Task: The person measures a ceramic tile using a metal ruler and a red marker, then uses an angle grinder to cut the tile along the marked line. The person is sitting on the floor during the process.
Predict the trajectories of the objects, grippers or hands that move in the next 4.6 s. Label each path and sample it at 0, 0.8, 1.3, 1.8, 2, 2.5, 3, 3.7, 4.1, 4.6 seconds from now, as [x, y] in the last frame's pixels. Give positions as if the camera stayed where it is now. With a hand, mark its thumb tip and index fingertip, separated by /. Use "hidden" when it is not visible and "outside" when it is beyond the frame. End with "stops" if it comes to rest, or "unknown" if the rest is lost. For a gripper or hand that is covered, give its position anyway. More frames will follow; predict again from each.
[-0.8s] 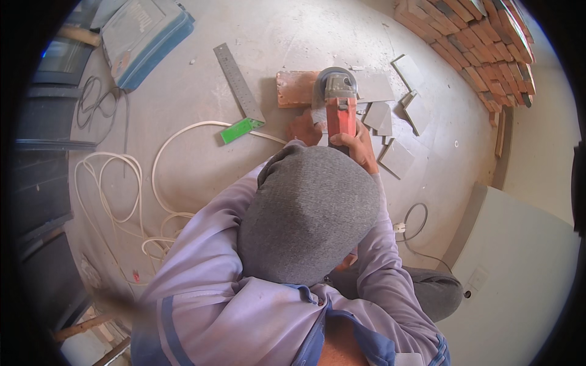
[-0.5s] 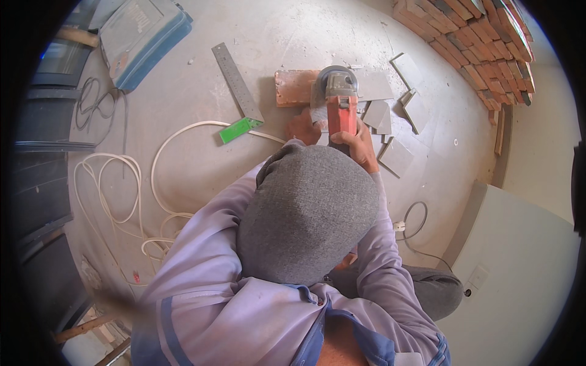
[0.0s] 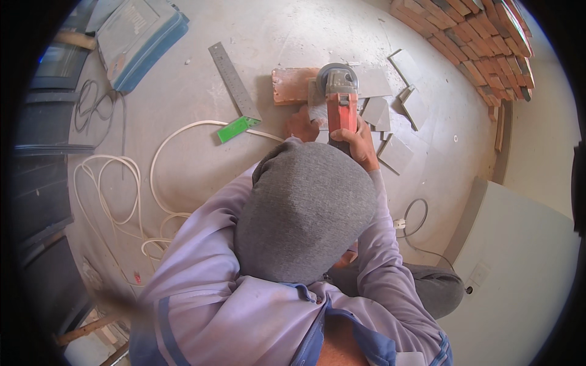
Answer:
red angle grinder: [342, 105] [349, 107] [355, 108] [361, 110] [362, 111] [368, 113] [356, 106] [336, 102] [342, 104] [353, 108]
right hand: [336, 134]/[338, 120] [343, 133]/[345, 121] [348, 132]/[350, 120] [353, 132]/[356, 121] [356, 132]/[357, 121] [361, 133]/[361, 123] [351, 132]/[351, 120] [332, 132]/[334, 119] [337, 131]/[338, 119] [347, 130]/[348, 120]

